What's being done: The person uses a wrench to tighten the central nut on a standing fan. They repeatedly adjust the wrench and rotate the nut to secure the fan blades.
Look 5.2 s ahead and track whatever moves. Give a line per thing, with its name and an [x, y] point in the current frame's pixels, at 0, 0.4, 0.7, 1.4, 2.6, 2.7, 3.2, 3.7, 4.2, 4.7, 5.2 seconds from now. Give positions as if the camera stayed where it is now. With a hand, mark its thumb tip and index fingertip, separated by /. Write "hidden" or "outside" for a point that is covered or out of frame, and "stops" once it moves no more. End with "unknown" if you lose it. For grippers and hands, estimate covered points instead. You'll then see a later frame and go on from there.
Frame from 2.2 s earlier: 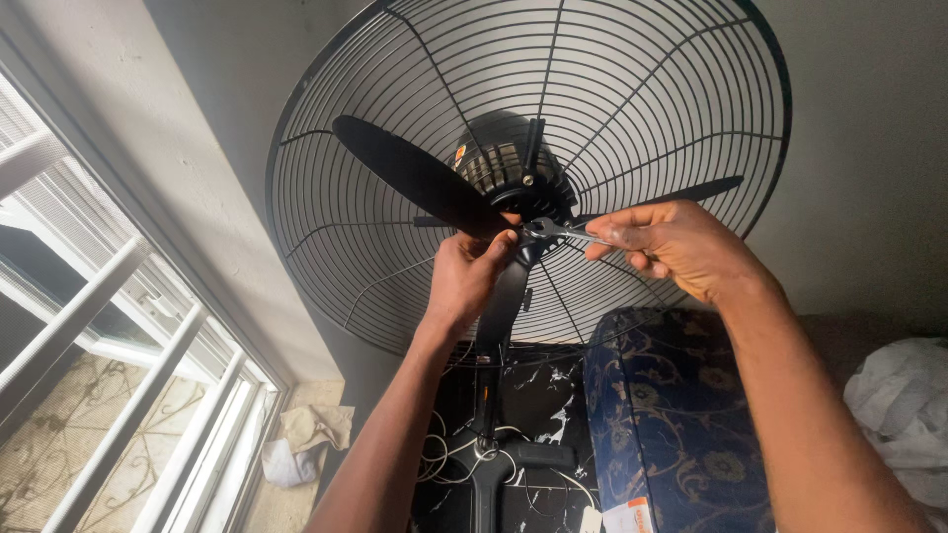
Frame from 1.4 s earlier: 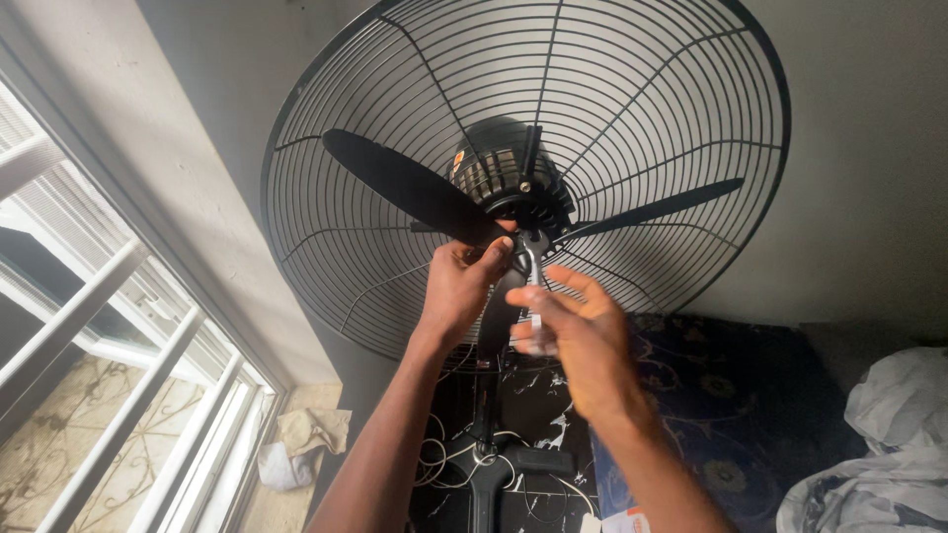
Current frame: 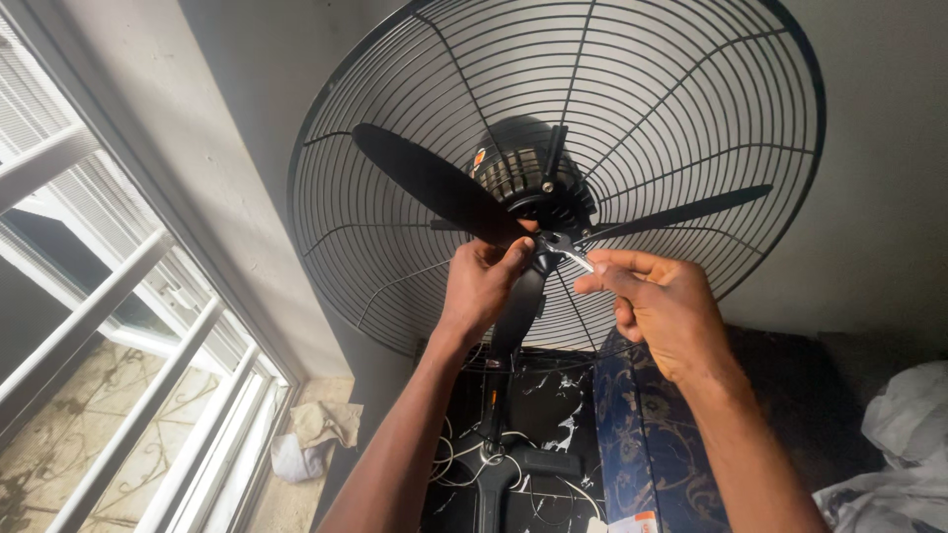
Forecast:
silver open-ended wrench: [588, 265] [544, 291] [529, 291] [597, 252] [609, 245] [607, 249] [598, 241] [600, 244] [570, 291] [545, 275] [602, 249]
left hand: [528, 244]/[535, 229] [508, 232]/[528, 236] [508, 236]/[531, 243] [522, 244]/[536, 232] stops
right hand: [603, 271]/[592, 257] [548, 278]/[549, 270] [527, 287]/[533, 275] [612, 249]/[629, 238] [620, 255]/[614, 239] [623, 254]/[617, 241] [616, 242]/[610, 236] [613, 241]/[607, 237] [568, 292]/[568, 271] [540, 285]/[556, 261] [619, 249]/[607, 241]

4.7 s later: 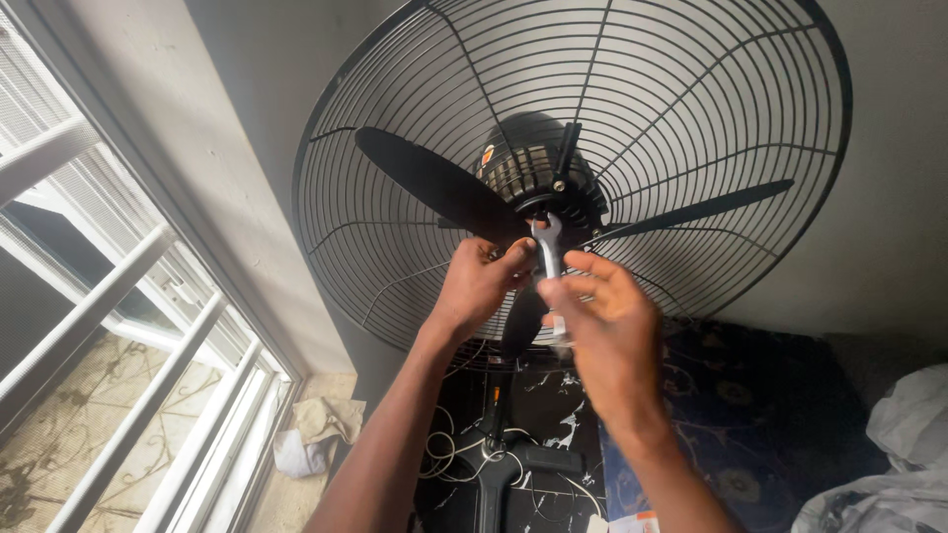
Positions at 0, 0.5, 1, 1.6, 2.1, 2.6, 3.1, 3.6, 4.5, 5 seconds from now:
silver open-ended wrench: [554, 275] [611, 249] [603, 262] [543, 290] [600, 263] [535, 282] [607, 262] [608, 248] [609, 260] [601, 254]
right hand: [549, 286]/[565, 261] [629, 250]/[616, 241] [621, 270]/[601, 255] [543, 304]/[552, 269] [610, 272]/[604, 256] [534, 277]/[553, 260] [615, 269]/[605, 253] [621, 243]/[613, 236] [609, 267]/[607, 248] [608, 254]/[602, 255]

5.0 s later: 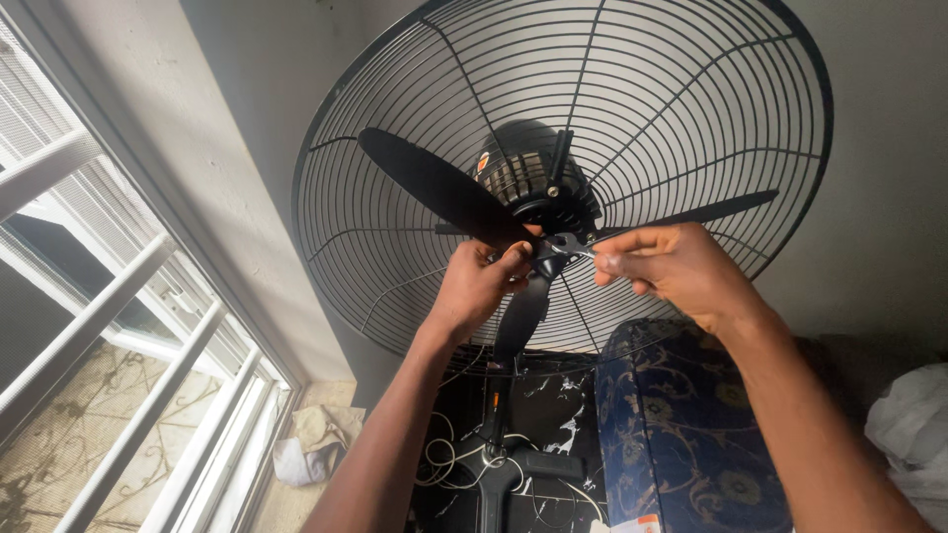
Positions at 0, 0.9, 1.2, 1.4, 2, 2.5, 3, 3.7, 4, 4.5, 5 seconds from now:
silver open-ended wrench: [597, 255] [614, 250] [611, 261] [600, 254] [613, 247] [645, 237] [643, 237] [608, 255] [595, 273] [524, 289] [591, 251]
right hand: [604, 254]/[598, 256] [607, 262]/[602, 247] [627, 253]/[619, 257] [614, 249]/[609, 253] [639, 241]/[641, 228] [681, 231]/[676, 231] [685, 215]/[677, 200] [653, 241]/[649, 228] [629, 276]/[616, 261] [523, 291]/[500, 300] [597, 259]/[584, 243]

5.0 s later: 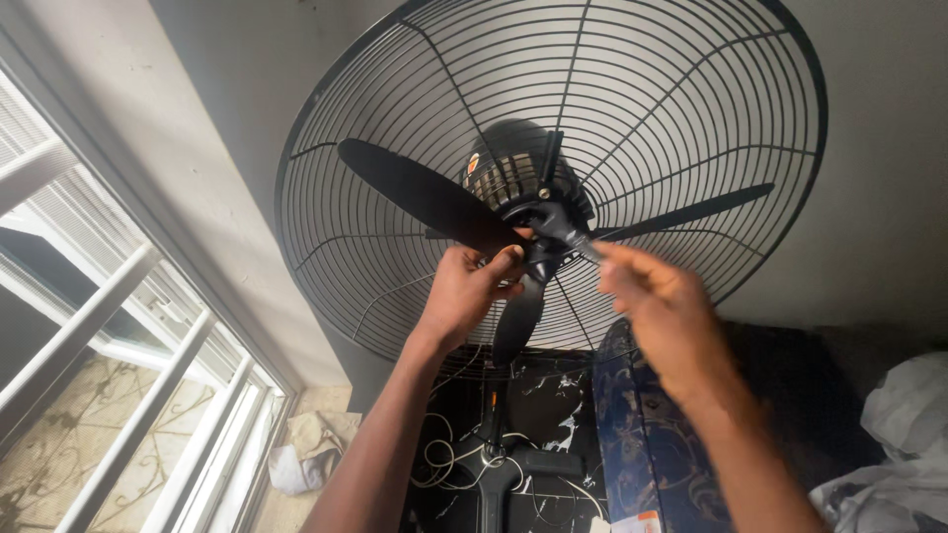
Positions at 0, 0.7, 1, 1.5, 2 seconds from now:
silver open-ended wrench: [592, 253] [614, 258] [608, 254] [527, 302] [605, 249]
right hand: [599, 262]/[585, 245] [645, 245]/[626, 253] [640, 237]/[622, 244] [522, 308]/[528, 280] [618, 275]/[602, 261]

